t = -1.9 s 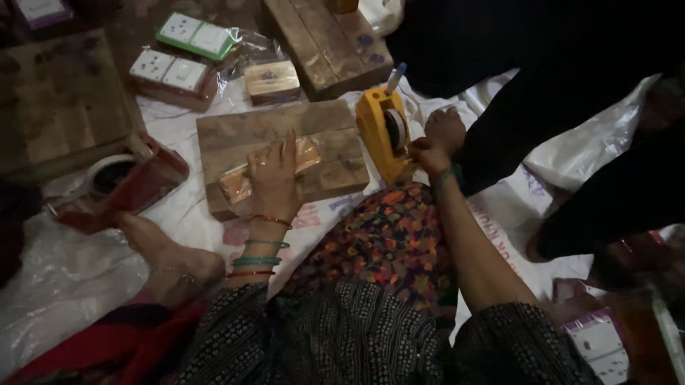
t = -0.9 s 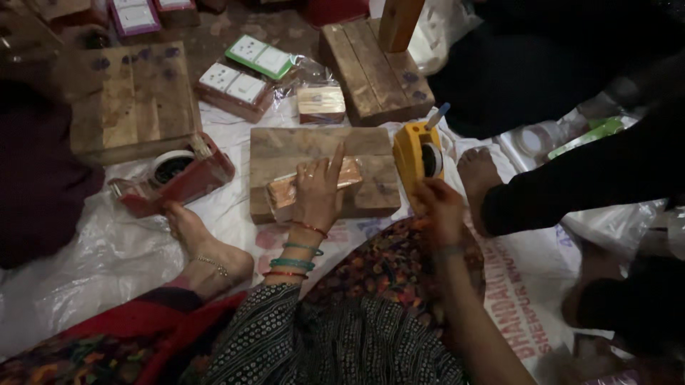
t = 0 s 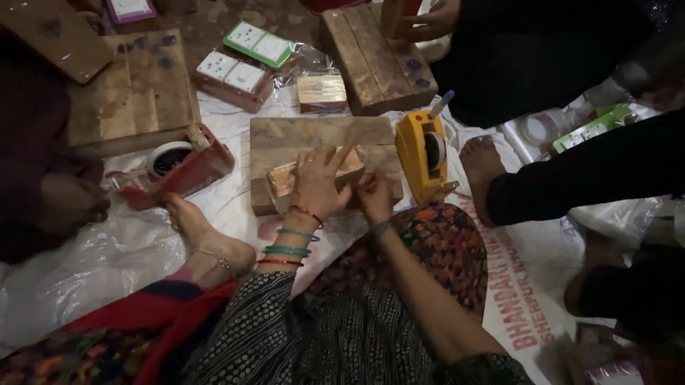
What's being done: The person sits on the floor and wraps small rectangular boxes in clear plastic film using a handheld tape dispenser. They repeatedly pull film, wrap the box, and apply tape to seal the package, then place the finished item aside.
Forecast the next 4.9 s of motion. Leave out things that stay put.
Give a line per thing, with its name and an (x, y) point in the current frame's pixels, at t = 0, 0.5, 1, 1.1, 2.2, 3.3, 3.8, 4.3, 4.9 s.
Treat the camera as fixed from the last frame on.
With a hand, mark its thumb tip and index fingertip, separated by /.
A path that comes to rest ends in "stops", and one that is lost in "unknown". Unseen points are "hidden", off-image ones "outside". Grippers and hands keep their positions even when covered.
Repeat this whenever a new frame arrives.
plastic-wrapped orange switch box: (316, 175) (324, 168) (350, 166) (346, 166) (346, 167) (339, 163) (345, 159) stops
left hand: (347, 185)/(348, 143) (325, 186)/(313, 152) (346, 175)/(322, 140) (345, 166)/(319, 138) (332, 183)/(327, 151) (336, 185)/(328, 145) (341, 183)/(295, 134) (341, 186)/(299, 139) (336, 182)/(337, 157)
right hand: (354, 181)/(365, 178) (342, 201)/(352, 193) (339, 196)/(349, 182) (339, 195)/(349, 177) (343, 195)/(351, 177) (450, 167)/(452, 164) (442, 192)/(441, 194) (375, 170)/(374, 159) (349, 187)/(359, 181)

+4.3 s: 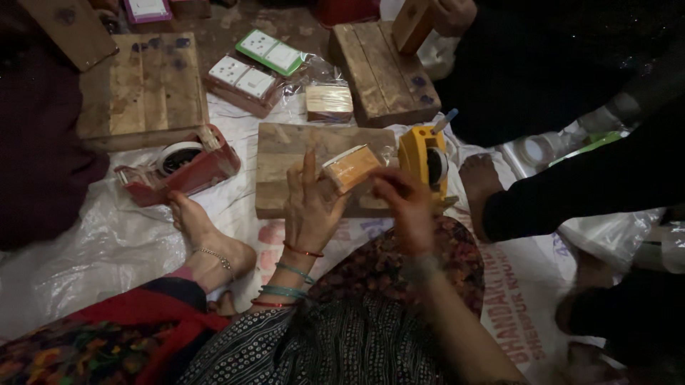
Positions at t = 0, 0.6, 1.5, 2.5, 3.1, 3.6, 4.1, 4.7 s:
plastic-wrapped orange switch box: (352, 171) (349, 168) (348, 158) (354, 164) (358, 162) (359, 161) (361, 161) (364, 167)
left hand: (345, 196)/(309, 149) (341, 192)/(344, 168) (353, 169)/(322, 150) (333, 154)/(331, 135) (337, 158)/(310, 123) (345, 159)/(320, 123) (346, 157)/(320, 120) (356, 169)/(338, 148)
right hand: (379, 183)/(379, 172) (351, 197)/(361, 192) (448, 182)/(458, 180) (443, 209)/(441, 212) (437, 147)/(434, 145) (343, 144)/(347, 134) (360, 151)/(370, 131) (365, 179)/(381, 157)

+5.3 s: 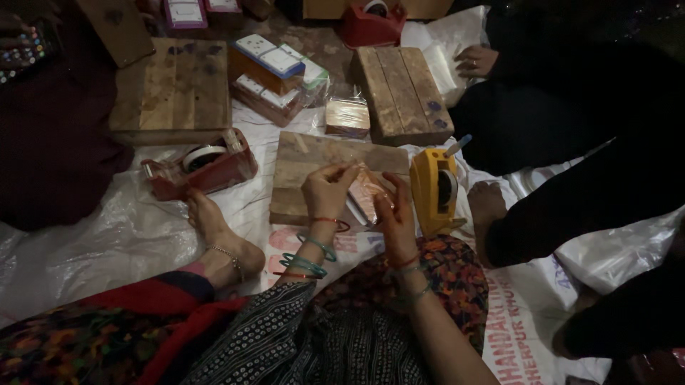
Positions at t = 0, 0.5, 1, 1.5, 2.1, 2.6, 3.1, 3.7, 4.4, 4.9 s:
plastic-wrapped orange switch box: (365, 194) (365, 189) (376, 183) (383, 180) (374, 189) (374, 192) (371, 189) (377, 184) (369, 192) (353, 175)
left hand: (357, 168)/(349, 164) (361, 193)/(353, 161) (360, 211)/(353, 171) (379, 204)/(371, 170) (357, 191)/(359, 176) (348, 193)/(352, 183) (352, 187)/(326, 151) (362, 190)/(348, 156) (366, 240)/(335, 199) (340, 211)/(328, 173)
right hand: (380, 195)/(385, 174) (380, 169)/(377, 155) (471, 178)/(466, 183) (454, 188)/(451, 194) (472, 213)/(469, 213) (446, 228)/(445, 231) (435, 178)/(433, 177) (372, 178)/(389, 162) (365, 221)/(373, 210) (343, 232)/(341, 225)

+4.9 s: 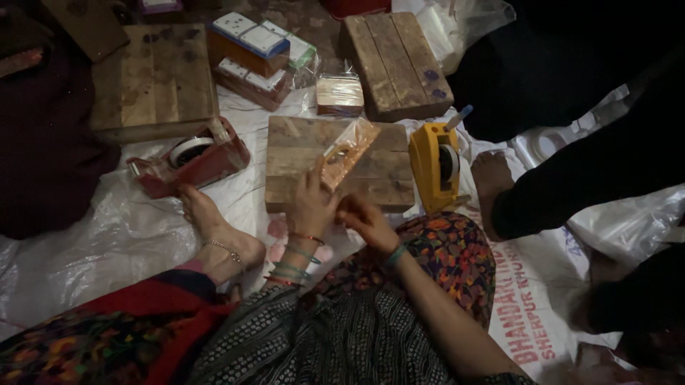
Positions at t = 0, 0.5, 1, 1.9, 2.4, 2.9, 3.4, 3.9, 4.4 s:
left hand: (338, 195)/(322, 156) (318, 210)/(295, 165) (303, 206)/(292, 171) (315, 197)/(312, 198) (338, 206)/(335, 212) (315, 226)/(314, 218) (317, 232)/(316, 222) stops
right hand: (343, 217)/(341, 209) (339, 240)/(343, 231) (354, 229)/(348, 214) (346, 222)/(339, 200) (346, 213)/(336, 193) (354, 210)/(351, 208) (352, 212)/(350, 211) stops

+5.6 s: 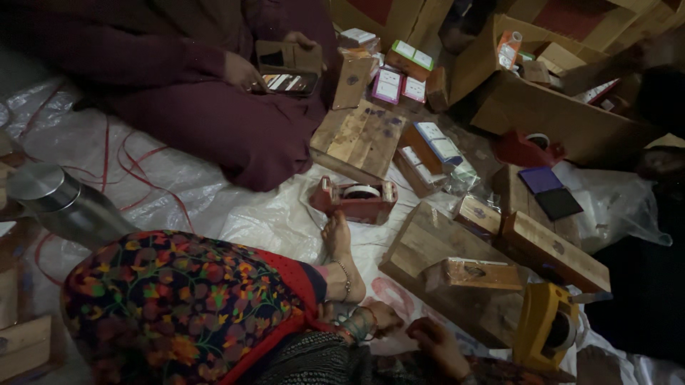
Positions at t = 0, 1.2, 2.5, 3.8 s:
plastic-wrapped orange switch box: (476, 277) (476, 277) (457, 322) outside
left hand: (413, 318)/(409, 330) (408, 322)/(408, 326) (425, 365)/(458, 338) (371, 296)/(375, 265)
right hand: (416, 332)/(411, 332) (423, 328)/(418, 328) (462, 326)/(452, 314) outside

